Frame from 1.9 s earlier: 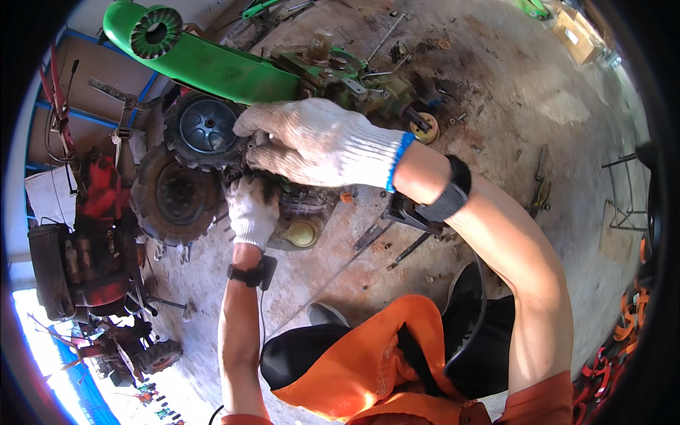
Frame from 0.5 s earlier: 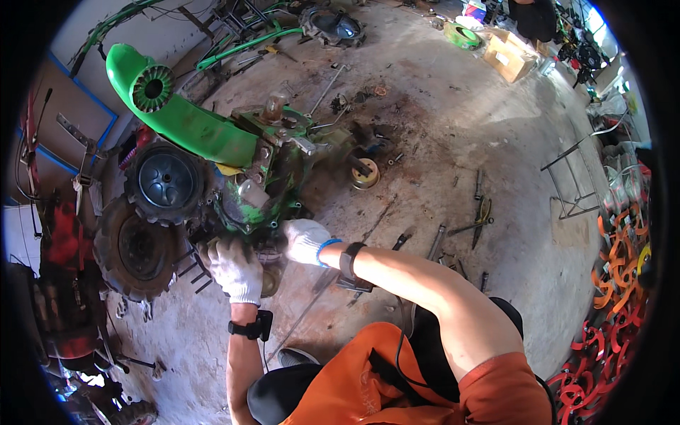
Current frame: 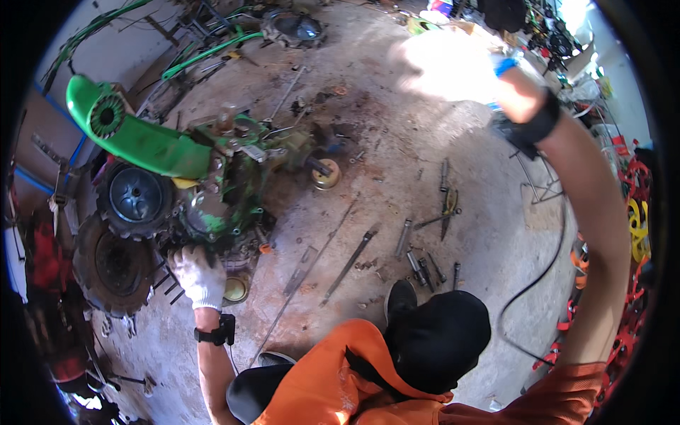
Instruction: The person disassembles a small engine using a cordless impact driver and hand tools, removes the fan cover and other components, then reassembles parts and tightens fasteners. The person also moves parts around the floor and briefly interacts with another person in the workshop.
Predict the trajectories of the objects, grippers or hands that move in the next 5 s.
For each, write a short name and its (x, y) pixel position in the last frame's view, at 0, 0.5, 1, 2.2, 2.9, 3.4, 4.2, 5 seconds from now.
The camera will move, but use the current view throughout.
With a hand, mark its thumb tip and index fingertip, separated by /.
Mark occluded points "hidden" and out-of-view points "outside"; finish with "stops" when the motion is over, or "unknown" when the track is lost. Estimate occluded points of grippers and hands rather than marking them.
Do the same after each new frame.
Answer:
metal ring wrench: (436, 219) (436, 219) (436, 219) (284, 270) (300, 274) (303, 267) (277, 306) (237, 293)
left hand: (212, 254)/(202, 251) (198, 254)/(183, 246) (186, 259)/(168, 252) (243, 298)/(272, 285) (251, 286)/(275, 284) (256, 281)/(266, 283) (247, 296)/(255, 285) (228, 273)/(230, 260)
right hand: (405, 79)/(398, 53) (455, 263)/(457, 256) (444, 290)/(452, 286) (251, 290)/(251, 282) (253, 272)/(266, 255) (244, 274)/(246, 247) (242, 258)/(236, 243) (256, 266)/(245, 247)

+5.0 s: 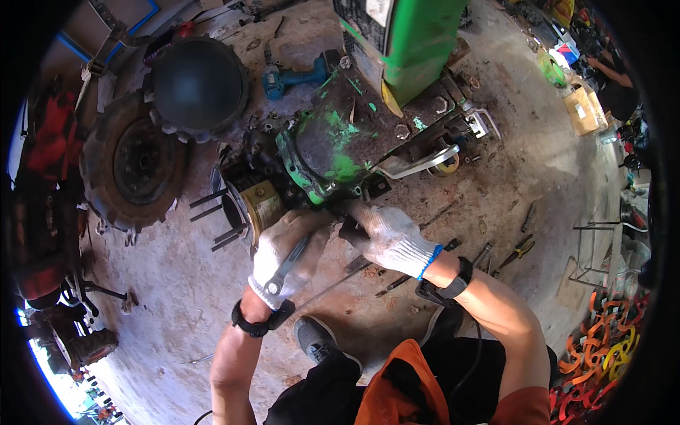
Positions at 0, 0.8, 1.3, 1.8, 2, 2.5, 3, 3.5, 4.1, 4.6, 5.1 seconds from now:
metal ring wrench: (296, 253) (268, 244) (297, 270) (302, 268) (304, 268) (298, 261) (290, 270) (308, 265) (263, 257) (339, 251) (348, 259)
left hand: (316, 236)/(326, 221) (301, 231)/(314, 220) (322, 250)/(325, 236) (338, 275)/(321, 276) (342, 271)/(326, 280) (321, 253)/(322, 262) (317, 257)/(320, 282) (335, 273)/(338, 279) (294, 255)/(298, 225) (363, 266)/(354, 247) (368, 268)/(360, 261)
right hand: (346, 236)/(340, 207) (349, 237)/(338, 213) (349, 233)/(336, 207) (316, 251)/(309, 240) (319, 239)/(313, 237) (327, 216)/(315, 221) (320, 216)/(304, 224) (325, 240)/(315, 240) (309, 230)/(300, 219) (354, 227)/(349, 210) (356, 225)/(342, 200)

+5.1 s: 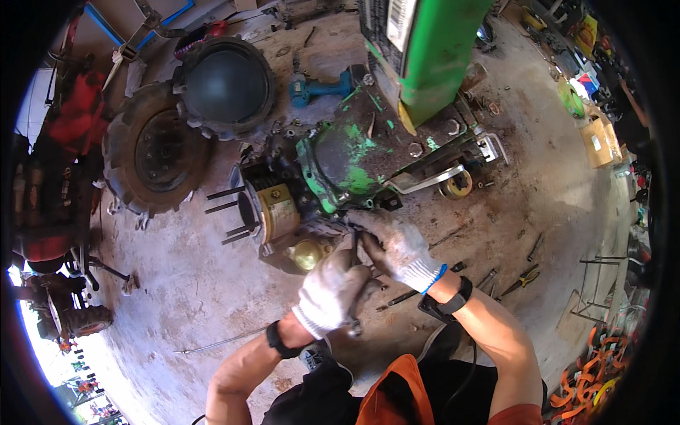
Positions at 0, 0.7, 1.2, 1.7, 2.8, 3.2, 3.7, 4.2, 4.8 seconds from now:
metal ring wrench: (354, 271) (297, 228) (369, 261) (331, 260) (331, 264) (302, 236) (296, 249) (340, 273) (279, 227)
left hand: (372, 279)/(365, 272) (324, 229)/(328, 234) (399, 285)/(387, 269) (343, 275)/(343, 268) (338, 287)/(338, 279) (318, 245)/(319, 247) (310, 243)/(317, 251) (363, 295)/(353, 280) (296, 218)/(307, 229)
right hand: (365, 237)/(354, 211) (350, 241)/(347, 219) (371, 241)/(351, 214) (354, 240)/(346, 211) (349, 245)/(343, 214) (347, 237)/(348, 214) (345, 243)/(340, 216) (353, 245)/(345, 214) (342, 252)/(345, 223)

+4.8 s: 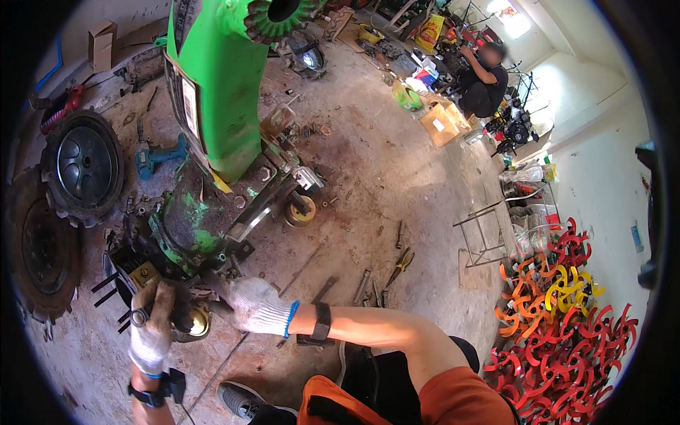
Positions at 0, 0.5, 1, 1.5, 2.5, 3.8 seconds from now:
metal ring wrench: (157, 302) (233, 317) (233, 325) (204, 322) (210, 318) (197, 317)
left hand: (167, 289)/(181, 296) (262, 329)/(248, 314) (256, 347)/(242, 326) (210, 323)/(213, 315) (229, 326)/(225, 323) (205, 328)/(206, 330)
right hand: (220, 307)/(213, 280) (233, 296)/(204, 273) (236, 294)/(218, 270) (235, 289)/(222, 265) (222, 298)/(212, 271) (222, 293)/(213, 269)

